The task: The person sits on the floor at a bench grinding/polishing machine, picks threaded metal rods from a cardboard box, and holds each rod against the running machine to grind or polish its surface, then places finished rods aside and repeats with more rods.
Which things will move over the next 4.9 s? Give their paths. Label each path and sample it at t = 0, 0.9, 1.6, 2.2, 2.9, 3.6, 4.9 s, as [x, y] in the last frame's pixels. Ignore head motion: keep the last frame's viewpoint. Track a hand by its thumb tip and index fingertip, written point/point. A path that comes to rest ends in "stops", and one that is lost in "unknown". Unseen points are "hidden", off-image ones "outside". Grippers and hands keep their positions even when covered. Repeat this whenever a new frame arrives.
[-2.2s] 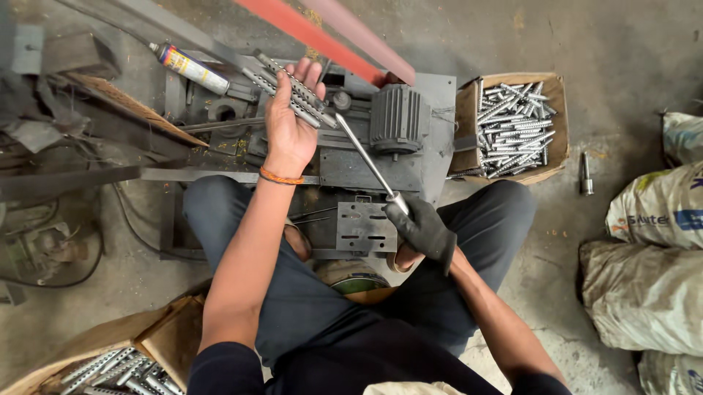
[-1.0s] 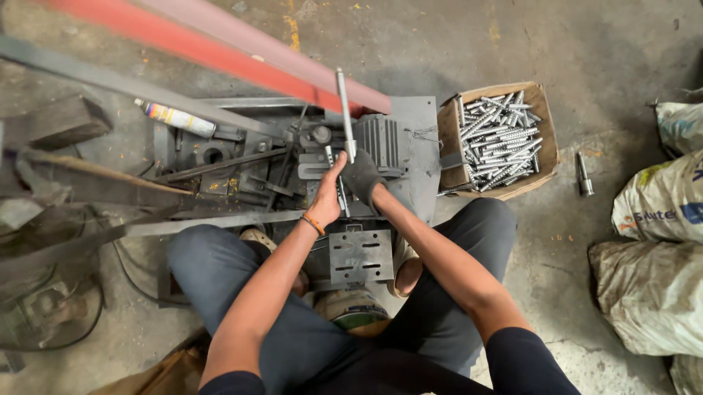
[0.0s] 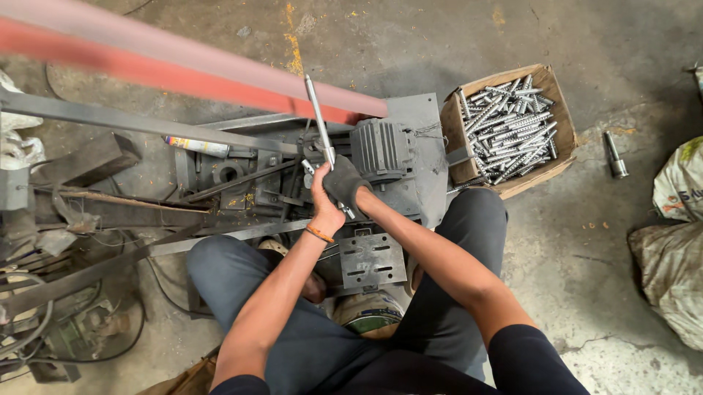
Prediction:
steel mandrel rod with handle: [328, 149] [327, 149] [309, 131] [321, 105] [325, 93] [327, 85] [318, 90]
bunch of perforated metal tubes: [326, 188] [323, 187] [305, 171] [314, 143] [313, 126] [306, 111] [301, 121]
perforated metal tube: [316, 111] [315, 109] [298, 91] [313, 66] [322, 51] [326, 46] [312, 49]
left hand: [324, 159]/[338, 159] [322, 160]/[337, 159] [303, 141]/[316, 141] [313, 110]/[324, 112] [319, 93]/[326, 98] [315, 82]/[319, 112] [304, 93]/[312, 123]
right hand: [317, 166]/[325, 172] [314, 170]/[321, 177] [297, 149]/[303, 152] [306, 121]/[313, 129] [308, 106]/[309, 114] [309, 92]/[312, 112] [300, 98]/[305, 113]

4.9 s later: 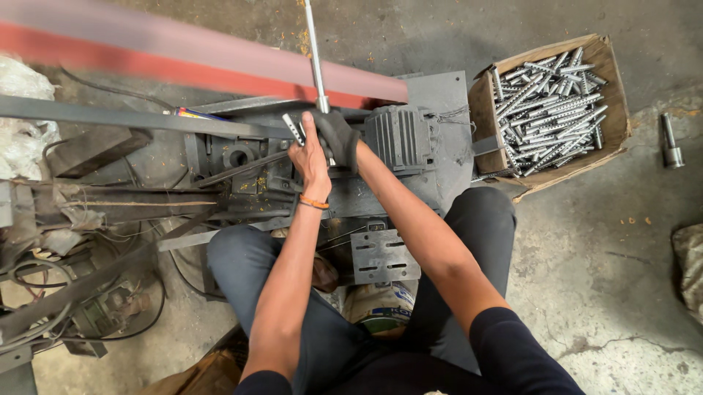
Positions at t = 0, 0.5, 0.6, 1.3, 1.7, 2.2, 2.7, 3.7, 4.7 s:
steel mandrel rod with handle: [322, 99] [320, 150] [318, 157] [316, 288] [367, 314] [348, 304] [346, 299] [323, 157] [325, 95]
bunch of perforated metal tubes: [301, 138] [300, 192] [299, 196] [247, 270] [186, 243] [235, 244] [259, 230] [304, 189] [300, 124]
perforated metal tube: [314, 48] [308, 104] [300, 110] [245, 238] [187, 217] hidden hidden hidden hidden
perforated metal tube: hidden hidden hidden hidden hidden [231, 212] [257, 196] [313, 115] [319, 46]
left hand: [304, 106]/[314, 140] [304, 163]/[319, 196] [302, 171]/[318, 203] [253, 253]/[245, 245] [220, 232]/[207, 234] [232, 224]/[261, 217] [286, 226]/[297, 225] [323, 173]/[330, 182] [310, 96]/[317, 107]
right hand: [300, 109]/[307, 124] [304, 165]/[314, 184] [302, 172]/[312, 190] [307, 313]/[314, 299] [371, 362]/[384, 349] [354, 342]/[372, 342] [342, 322]/[358, 335] [314, 187]/[320, 197] [307, 103]/[312, 117]

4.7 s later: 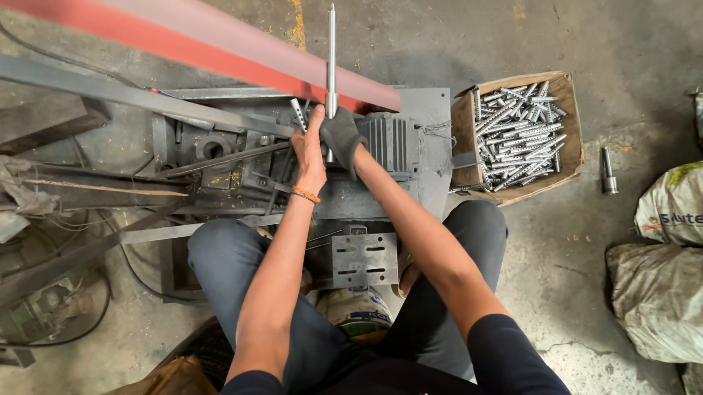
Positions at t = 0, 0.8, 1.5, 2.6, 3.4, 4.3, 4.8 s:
steel mandrel rod with handle: [332, 99] [330, 94] [329, 104] [446, 232] [350, 284] [329, 173] [339, 144]
bunch of perforated metal tubes: [303, 125] [303, 119] [303, 133] [271, 205] [235, 209] [318, 220] [327, 176]
perforated metal tube: hidden hidden hidden hidden [241, 192] [319, 127] [335, 99]
left hand: [319, 98]/[321, 110] [318, 94]/[323, 119] [319, 108]/[324, 119] [252, 181]/[284, 181] [195, 172]/[228, 175] [315, 175]/[338, 178] [334, 153]/[355, 155]
right hand: [311, 105]/[313, 119] [307, 97]/[312, 112] [309, 112]/[313, 117] [406, 260]/[415, 233] [349, 325]/[363, 312] [311, 184]/[317, 195] [330, 164]/[337, 164]

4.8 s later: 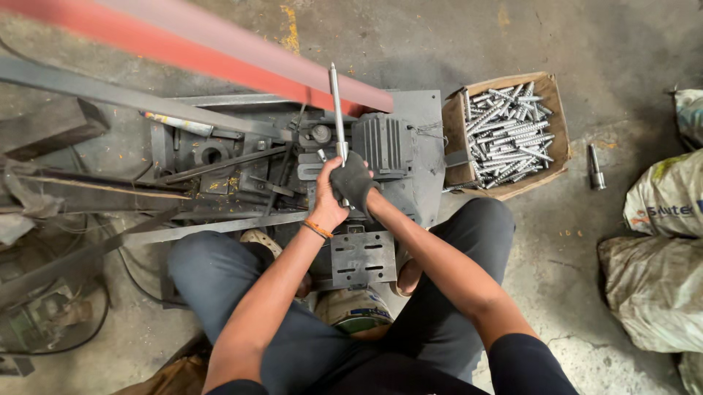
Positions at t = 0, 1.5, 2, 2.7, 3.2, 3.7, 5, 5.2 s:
steel mandrel rod with handle: [342, 146] [337, 132] [338, 112] [340, 96] [345, 86] [336, 88] stops
bunch of perforated metal tubes: [332, 177] [324, 164] [324, 143] [323, 125] [325, 114] [314, 109] [312, 116] [312, 116]
perforated metal tube: [337, 103] [335, 88] [338, 69] [341, 51] [349, 40] [341, 21] [339, 46] [340, 46]
left hand: [338, 154]/[358, 156] [330, 140]/[343, 143] [332, 118]/[343, 121] [334, 100]/[343, 106] [336, 88]/[342, 96] [327, 89]/[332, 100] [325, 98]/[332, 108] [326, 95]/[333, 111]
right hand: [333, 166]/[339, 166] [323, 152]/[326, 161] [325, 129]/[326, 140] [324, 112]/[326, 119] [327, 106]/[329, 117] [316, 100]/[318, 103] [315, 108]/[317, 115] [316, 105]/[318, 114]

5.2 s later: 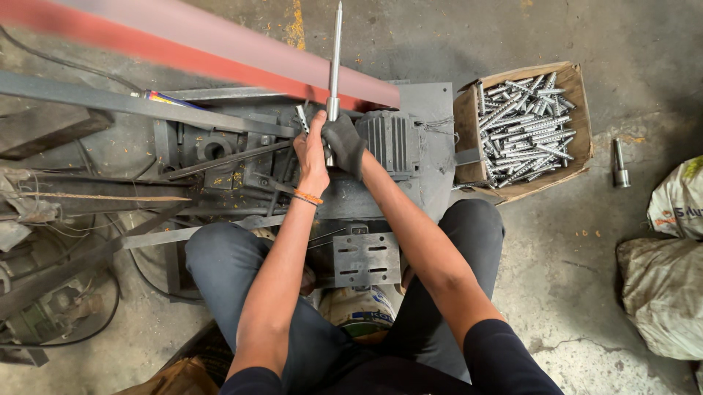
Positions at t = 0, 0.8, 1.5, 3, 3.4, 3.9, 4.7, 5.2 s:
steel mandrel rod with handle: [332, 103] [357, 194] [380, 289] [364, 265] [369, 266] [399, 307] [409, 288] [388, 237]
bunch of perforated metal tubes: [306, 128] [335, 226] [293, 320] [181, 301] [223, 287] [289, 319] [305, 270] [326, 219]
perforated metal tube: [336, 50] [353, 146] [303, 276] [166, 268] [211, 262] [344, 280] [364, 241] [360, 181]
left hand: [321, 107]/[330, 122] [342, 202]/[355, 210] [276, 296]/[290, 286] [194, 256]/[197, 266] [274, 242]/[243, 271] [331, 305]/[340, 276] [364, 249]/[355, 238] [364, 208]/[361, 199]
right hand: [311, 116]/[313, 125] [351, 233]/[341, 223] [380, 315]/[390, 298] [383, 306]/[384, 288] [378, 302]/[387, 289] [394, 344]/[403, 330] [399, 323]/[411, 310] [373, 262]/[381, 257]

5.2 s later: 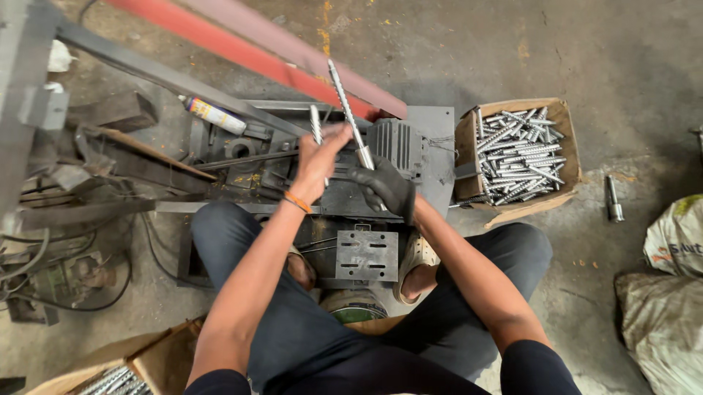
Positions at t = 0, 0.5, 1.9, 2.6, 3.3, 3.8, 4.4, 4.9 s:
steel mandrel rod with handle: [364, 154] [352, 131] [348, 134] [349, 130] [343, 112] [345, 88] [352, 67] [353, 67]
bunch of perforated metal tubes: [319, 140] [338, 147] [330, 150] [332, 148] [325, 129] [327, 103] [334, 83] [336, 83]
perforated metal tube: [345, 104] [350, 95] [347, 96] [351, 94] [347, 75] [350, 51] [358, 31] [360, 30]
left hand: [347, 130]/[348, 133] [350, 133]/[358, 141] [342, 138]/[353, 143] [343, 135]/[355, 140] [336, 115]/[347, 119] [339, 89]/[349, 95] [348, 65]/[355, 72] [349, 66]/[354, 75]
right hand: [350, 171]/[358, 174] [339, 151]/[341, 157] [337, 153]/[339, 160] [333, 146]/[334, 153] [329, 128]/[330, 136] [331, 105]/[330, 113] [337, 82]/[337, 89] [336, 81]/[338, 86]

